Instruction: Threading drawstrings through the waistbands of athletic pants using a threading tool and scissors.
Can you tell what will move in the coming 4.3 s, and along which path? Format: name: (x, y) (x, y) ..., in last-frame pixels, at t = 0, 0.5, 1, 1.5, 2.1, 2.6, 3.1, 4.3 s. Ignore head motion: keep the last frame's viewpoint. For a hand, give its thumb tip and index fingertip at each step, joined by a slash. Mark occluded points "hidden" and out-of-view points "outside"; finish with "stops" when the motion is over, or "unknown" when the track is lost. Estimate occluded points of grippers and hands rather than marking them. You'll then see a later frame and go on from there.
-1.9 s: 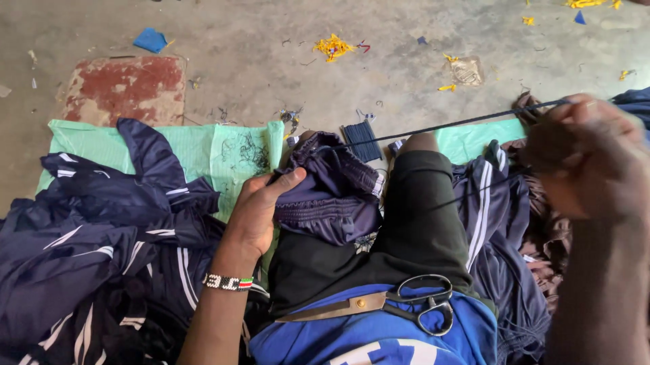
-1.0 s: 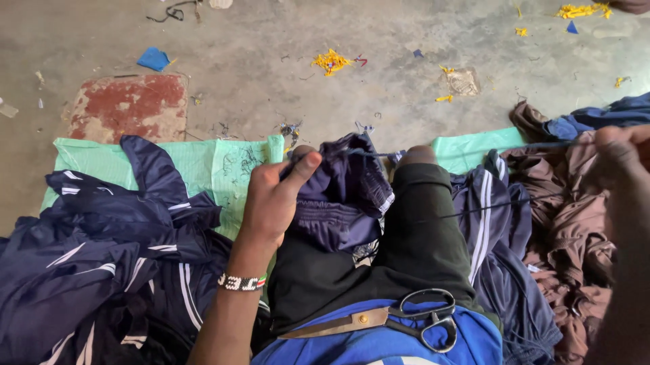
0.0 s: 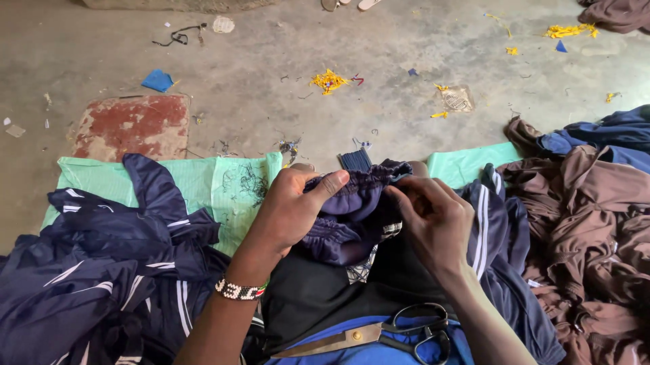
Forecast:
navy athletic shorts with white stripes: (350, 211) (350, 218) (361, 221) (359, 222) (368, 219) (383, 231) (374, 244) (381, 247)
left hand: (345, 171)/(308, 208) (336, 173)/(303, 215) (349, 183)/(318, 220) (342, 188)/(305, 222) (348, 192)/(334, 229) (362, 213)/(363, 207) (344, 231)/(362, 209) (377, 222)/(361, 240)
right hand: (386, 192)/(396, 183) (390, 202)/(395, 205) (399, 210)/(401, 212) (397, 235)/(409, 241) (400, 213)/(413, 186) (398, 204)/(405, 195) (373, 220)/(375, 207) (430, 178)/(370, 219)

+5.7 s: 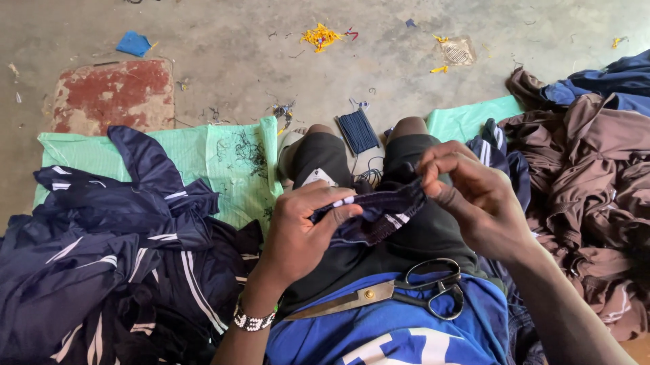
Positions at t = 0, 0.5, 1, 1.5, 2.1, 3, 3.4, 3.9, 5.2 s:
navy athletic shorts with white stripes: (378, 211) (408, 201) (401, 196) (406, 191) (408, 194) (402, 191) (401, 188) (400, 188) (408, 183)
large black-handled scissors: (372, 294) (372, 294) (372, 294) (385, 274) (433, 259) (552, 224) (541, 227) (456, 152) (506, 174)
left hand: (357, 205)/(360, 197) (424, 282)/(434, 252) (441, 228)/(436, 230) (444, 223)/(449, 225) (439, 215)/(439, 220) (431, 219)/(431, 221) (430, 217)/(432, 224) (429, 218)/(427, 218) (452, 202)/(449, 212)
right hand: (422, 186)/(420, 185) (464, 231)/(458, 239) (457, 241)/(455, 237) (447, 289)/(422, 262) (516, 269)/(498, 271) (610, 278)/(648, 249) (595, 268)/(614, 241) (449, 220)/(469, 197) (461, 196)/(482, 205)

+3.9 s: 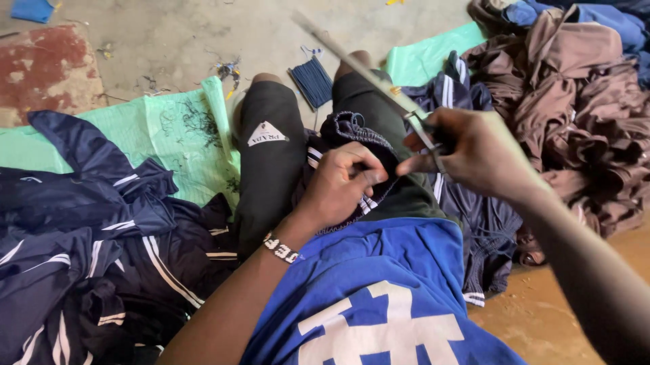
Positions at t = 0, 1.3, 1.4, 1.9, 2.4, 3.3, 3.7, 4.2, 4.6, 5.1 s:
navy athletic shorts with white stripes: (350, 147) (356, 141) (356, 141) (364, 136) (351, 136) (350, 140) (353, 140) (351, 147) stops
large black-handled scissors: (400, 99) (456, 118) (454, 118) (473, 104) (464, 138) (474, 146) (482, 147) (480, 154) (477, 156) (462, 151)
left hand: (383, 175)/(382, 175) (402, 157)/(399, 168) (399, 158)/(397, 166) (388, 155)/(389, 157) (394, 150)/(391, 155) (390, 134)/(392, 133) (378, 142)/(395, 131) (373, 132)/(378, 128) (377, 130)/(378, 124) (377, 131)/(383, 123)
right hand: (402, 176)/(421, 147) (414, 148)/(436, 154) (415, 147)/(437, 153) (444, 157)/(459, 155) (465, 185)/(491, 175) (479, 190)/(504, 181) (489, 192)/(507, 182) (493, 191)/(514, 185) (498, 196)/(526, 177) (486, 184)/(516, 175)

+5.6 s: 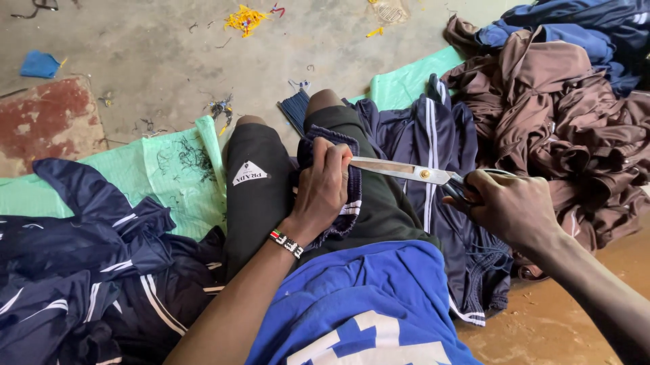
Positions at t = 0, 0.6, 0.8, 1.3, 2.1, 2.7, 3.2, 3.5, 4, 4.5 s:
navy athletic shorts with white stripes: (327, 180) (325, 187) (325, 187) (317, 191) (310, 193) (302, 194) (304, 202) (309, 201) (310, 182) (316, 200)
large black-handled scissors: (427, 174) (402, 224) (345, 290) (315, 285) (265, 315) stops
left hand: (348, 161)/(347, 152) (221, 152)/(224, 153) (173, 203)/(184, 230) (314, 149)/(321, 147) (281, 192)/(280, 186) (289, 191)/(278, 196) (279, 182)/(277, 186) (276, 191)/(277, 196) (250, 192)/(263, 175) (304, 185)/(304, 195)
right hand: (451, 202)/(480, 192) (459, 230)/(454, 230) (413, 276)/(403, 265) (416, 278)/(383, 253) (325, 188)/(324, 174) (313, 179)/(330, 159) (293, 178)/(298, 152) (319, 164)/(325, 167) (327, 151)/(330, 145) (319, 166)/(323, 168)

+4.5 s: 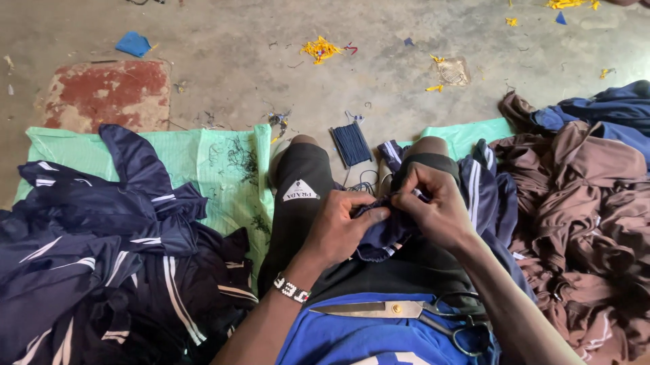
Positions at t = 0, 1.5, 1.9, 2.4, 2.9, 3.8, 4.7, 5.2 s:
navy athletic shorts with white stripes: (386, 228) (448, 179) (427, 216) (410, 211) (401, 208) (414, 193) (426, 209) (405, 193)
left hand: (384, 211)/(381, 220) (449, 154)/(433, 185) (419, 195)/(427, 178) (396, 201)/(396, 198) (373, 202)/(387, 194) (364, 193)/(370, 204) (440, 148)/(405, 189) (345, 174)/(353, 147)
right hand: (397, 197)/(400, 199) (442, 213)/(449, 126) (412, 200)/(400, 165) (429, 187)/(424, 185) (414, 174)/(426, 182) (510, 154)/(509, 155) (434, 173)/(442, 140) (426, 153)/(428, 146)

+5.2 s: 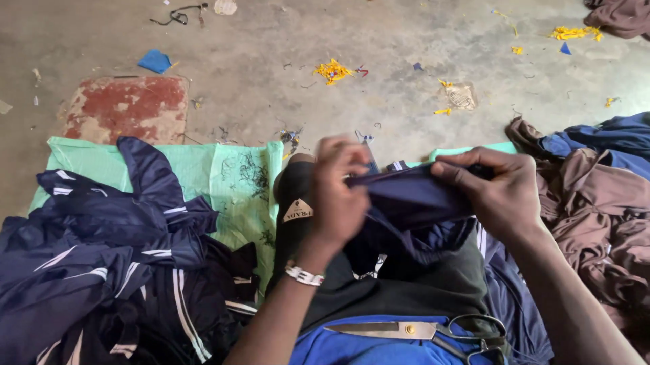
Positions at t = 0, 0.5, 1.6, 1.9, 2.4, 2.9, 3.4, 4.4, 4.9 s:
navy athletic shorts with white stripes: (416, 208) (403, 234) (399, 236) (401, 242) (399, 231) (419, 214) (467, 207) (411, 228) (404, 218)
left hand: (358, 187)/(368, 161) (399, 204)/(397, 199) (392, 221)/(387, 219) (396, 220)/(393, 218) (380, 211)/(377, 213) (405, 177)/(425, 178) (472, 187)/(444, 217) (410, 209)/(410, 201) (366, 215)/(380, 201)
right hand: (438, 169)/(440, 163) (392, 209)/(394, 196) (408, 208)/(417, 206) (398, 208)/(407, 213) (435, 203)/(438, 226) (455, 184)/(457, 165) (445, 228)/(452, 162) (394, 223)/(395, 197) (425, 191)/(435, 189)

